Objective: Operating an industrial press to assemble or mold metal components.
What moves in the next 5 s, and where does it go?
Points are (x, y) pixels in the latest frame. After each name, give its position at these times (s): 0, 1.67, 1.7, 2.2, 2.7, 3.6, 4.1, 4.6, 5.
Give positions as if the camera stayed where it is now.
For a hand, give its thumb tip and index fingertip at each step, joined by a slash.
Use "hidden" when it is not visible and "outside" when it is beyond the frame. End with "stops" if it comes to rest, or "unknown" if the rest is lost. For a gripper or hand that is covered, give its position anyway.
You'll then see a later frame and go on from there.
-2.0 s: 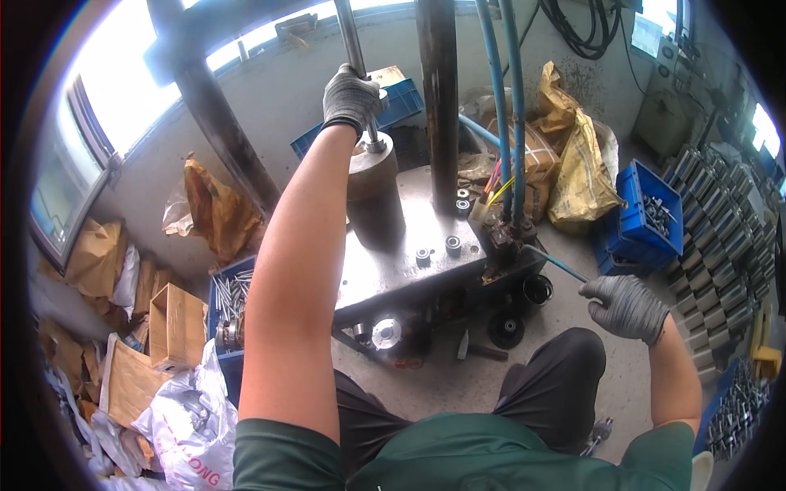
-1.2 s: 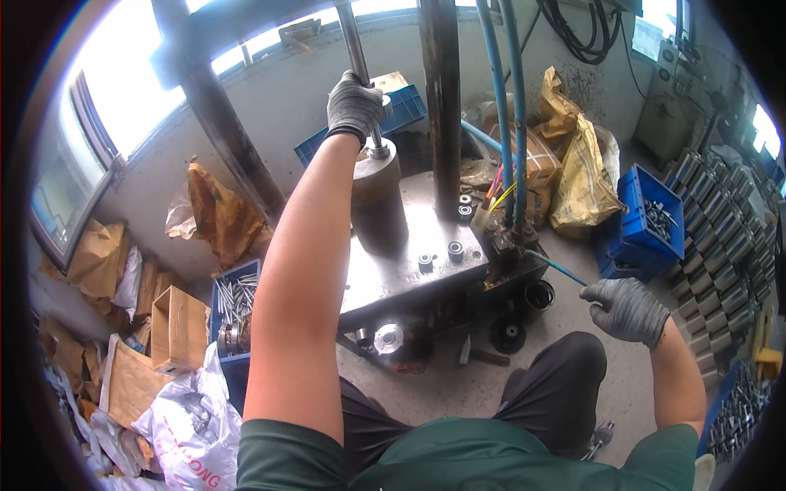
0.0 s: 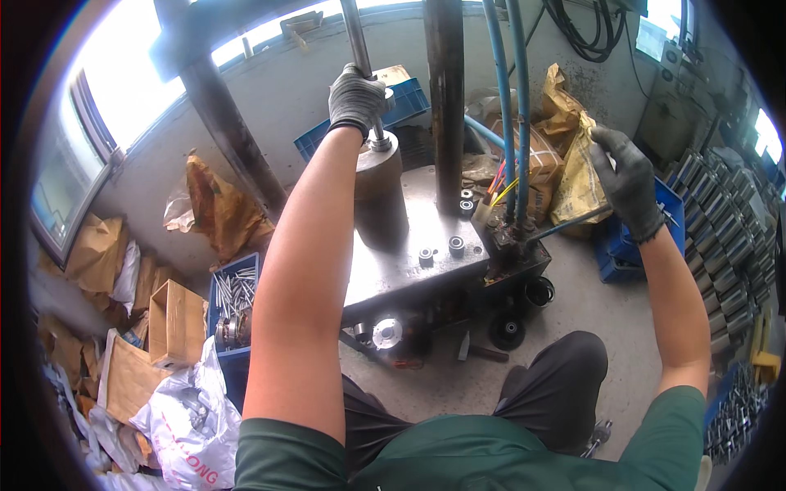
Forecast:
blue press lever with ball knob: (575, 222) (572, 281) (572, 280) (577, 213) (577, 252) (594, 272) stops
steel sleeve tube: (356, 34) (354, 36) (354, 37) (358, 35) (291, 233) (360, 249) stops
assembled rotor with shaft: (375, 107) (372, 108) (372, 107) (378, 108) (393, 228) (423, 353) (444, 350) (609, 400) (573, 413)
left hand: (377, 83)/(368, 78) (379, 86)/(367, 80) (379, 87)/(366, 80) (381, 88)/(371, 84) (370, 219)/(359, 206) (423, 316)/(436, 326) (426, 356)/(428, 338) (419, 373)/(421, 364) (403, 381)/(403, 374)
right hand: (596, 150)/(597, 132) (596, 332)/(592, 322) (597, 328)/(592, 318) (590, 143)/(586, 134) (615, 224)/(608, 218) (455, 328)/(431, 345) (491, 350)/(485, 346) (615, 393)/(612, 396) (577, 414)/(579, 411)

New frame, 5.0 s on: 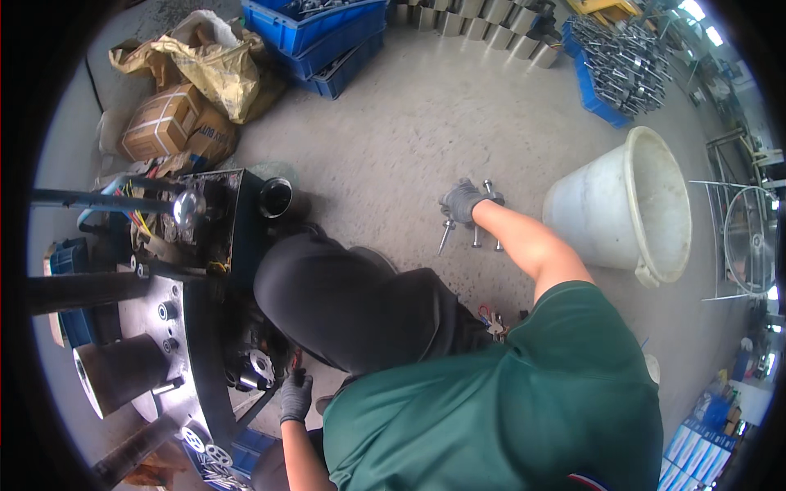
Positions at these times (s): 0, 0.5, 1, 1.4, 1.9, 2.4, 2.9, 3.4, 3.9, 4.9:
assembled rotor with shaft: (451, 214) (474, 199) (477, 203) (477, 203) (463, 225) (470, 223) (470, 223) (471, 223) (473, 227) (447, 243)
assembled rotor with shaft: (475, 223) (475, 223) (475, 223) (475, 223) (453, 240) (451, 241) (451, 241) (452, 239) (452, 240) (435, 243)
assembled rotor with shaft: (494, 203) (494, 203) (505, 206) (502, 213) (481, 238) (484, 242) (484, 243) (485, 237) (485, 241) (439, 261)
right hand: (452, 213)/(452, 209) (470, 205)/(469, 192) (487, 211)/(494, 211) (487, 220)/(492, 223) (451, 250)/(473, 217) (463, 255)/(468, 234) (462, 254)/(470, 235) (462, 251)/(474, 230) (447, 247)/(471, 221) (432, 238)/(436, 240)

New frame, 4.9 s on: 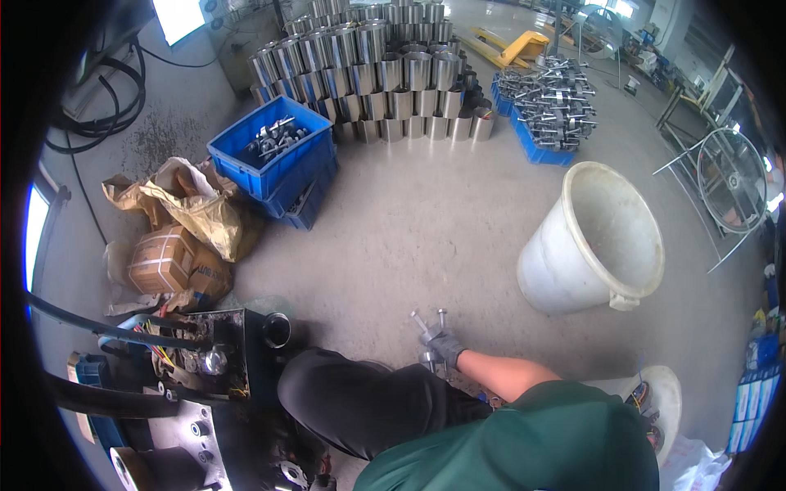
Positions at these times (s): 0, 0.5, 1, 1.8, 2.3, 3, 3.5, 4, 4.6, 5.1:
assembled rotor with shaft: (442, 338) (607, 73) hidden hidden hidden hidden hidden hidden hidden hidden
assembled rotor with shaft: (431, 340) (595, 77) hidden hidden hidden hidden hidden hidden hidden hidden
assembled rotor with shaft: (434, 357) (597, 91) hidden hidden hidden hidden hidden hidden hidden hidden
left hand: (333, 478)/(325, 469) (331, 480)/(322, 475) (325, 480)/(317, 476) (318, 460)/(310, 458) outside outside outside outside outside outside
right hand: (427, 337)/(432, 337) (593, 67)/(577, 69) (398, 199)/(402, 205) (284, 387)/(276, 401) (286, 369)/(286, 374) (268, 348)/(273, 346) (273, 316)/(275, 315) (287, 295)/(283, 302) (260, 367)/(259, 363) (202, 410)/(195, 404)

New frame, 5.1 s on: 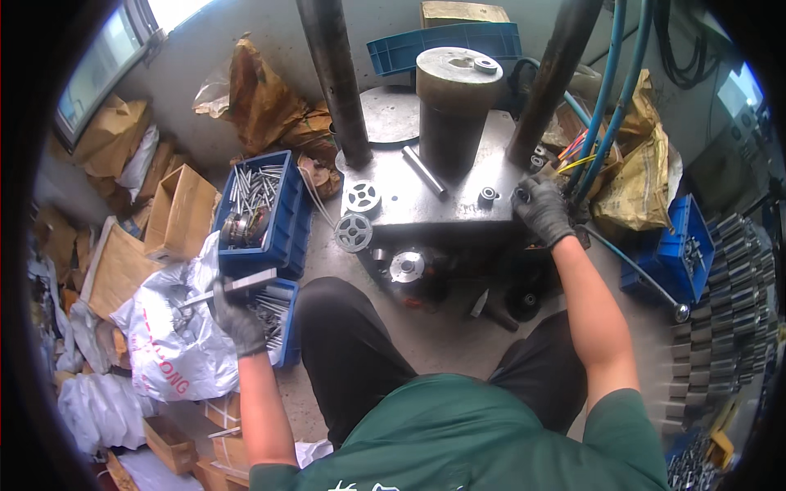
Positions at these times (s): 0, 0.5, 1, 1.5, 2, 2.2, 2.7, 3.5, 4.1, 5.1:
steel sleeve tube: (425, 171) (425, 171) (425, 171) (425, 171) (425, 171) (425, 171) (425, 169) (442, 208) (420, 202) outside
steel shaft: (227, 288) (301, 224) (352, 206) (360, 201) (385, 218) (397, 226) (432, 249) (464, 282) (439, 267) (416, 22)
round rotor core with spoked face: (354, 232) (354, 232) (354, 232) (356, 206) (355, 222) (372, 232) (450, 298) (473, 309) (444, 289) (426, 48)
left hand: (220, 282)/(226, 272) (308, 213)/(308, 209) (364, 210)/(353, 210) (377, 221)/(358, 209) (357, 212)/(355, 209) (376, 223)/(365, 214) (454, 271)/(450, 266) (480, 280)/(481, 284) (450, 276)/(453, 265) (441, 28)/(439, 25)
right hand: (519, 194)/(523, 186) (517, 194)/(525, 191) (497, 179)/(501, 165) (335, 226)/(333, 189) (345, 222)/(353, 218) (384, 236)/(378, 228) (441, 190)/(436, 173) (449, 222)/(442, 217) (490, 271)/(480, 267) (484, 300)/(486, 292)

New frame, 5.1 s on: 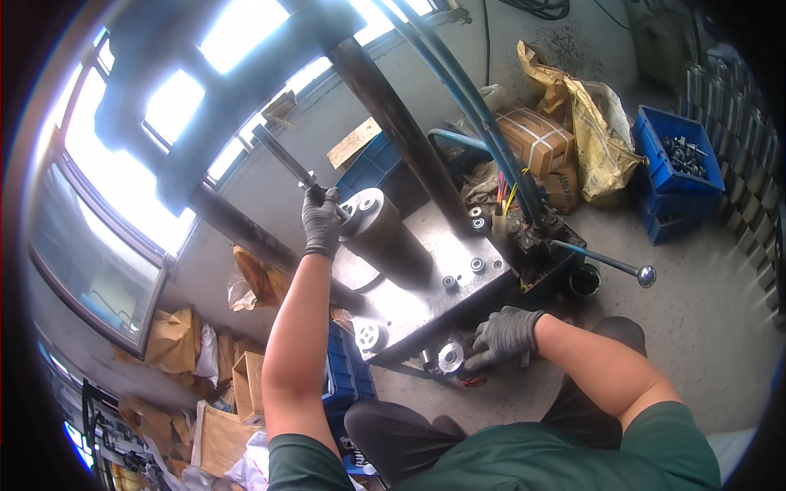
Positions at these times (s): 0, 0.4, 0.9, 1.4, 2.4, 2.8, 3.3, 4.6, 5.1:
blue press lever with ball knob: (602, 258) (602, 258) (602, 258) (591, 257) (596, 273) stops
steel sleeve tube: (281, 155) (295, 143) (309, 152) (309, 147) (302, 142) (305, 143) (304, 143) (320, 149) (321, 153)
steel shaft: (319, 195) (333, 181) (342, 188) hidden hidden hidden hidden (352, 190) (352, 192)
round rotor core with spoked face: (335, 212) (351, 198) (357, 201) (356, 201) hidden hidden hidden (364, 201) (361, 201)
left hand: (334, 188)/(332, 187) (348, 181)/(350, 182) (352, 176)/(343, 177) (341, 171)/(338, 171) (352, 174)/(308, 157) (353, 176)/(311, 157) (351, 177)/(310, 157) (334, 180)/(337, 172) (329, 181)/(339, 174)
right hand: (468, 371)/(486, 357) (483, 368)/(492, 354) (502, 371)/(496, 348) (614, 323)/(612, 290) (610, 337)/(623, 324) (622, 326)/(623, 319) (616, 328)/(627, 319) (620, 334)/(622, 327) (620, 330)/(628, 326)

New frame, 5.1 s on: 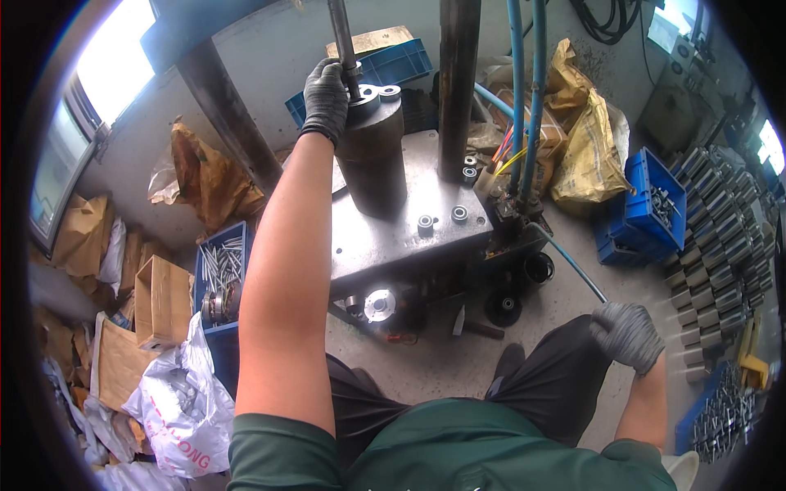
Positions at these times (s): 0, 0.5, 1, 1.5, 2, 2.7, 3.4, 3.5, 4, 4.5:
blue press lever with ball knob: (577, 269) (580, 259) (580, 264) (576, 255) (578, 191) (580, 178) (576, 216) (574, 236) (596, 247) (596, 247)
steel sleeve tube: (341, 31) (341, 32) (340, 33) (338, 35) (319, 47) (320, 48) (329, 41) (328, 31) (342, 34) (345, 36)
steel shaft: (354, 86) (352, 87) (351, 88) (348, 87) (341, 90) (333, 93) hidden hidden hidden hidden
round rotor core with spoked face: (360, 99) (359, 100) (358, 101) (357, 101) (344, 100) (336, 99) (346, 100) (347, 96) (364, 103) (364, 105)
left hand: (334, 63)/(349, 61) (338, 74)/(353, 66) (339, 75)/(354, 67) (340, 75)/(354, 68) (322, 76)/(332, 76) (300, 72)/(309, 68) (326, 71)/(328, 67) (337, 70)/(338, 63) (376, 80)/(349, 73) (374, 81)/(360, 75)
right hand: (596, 325)/(600, 324) (606, 310)/(600, 298) (606, 316)/(598, 305) (609, 301)/(603, 289) (610, 111)/(610, 108) (590, 89)/(595, 100) (611, 178)/(618, 178) (606, 248)/(607, 234) (437, 243)/(434, 233) (423, 228)/(426, 223)

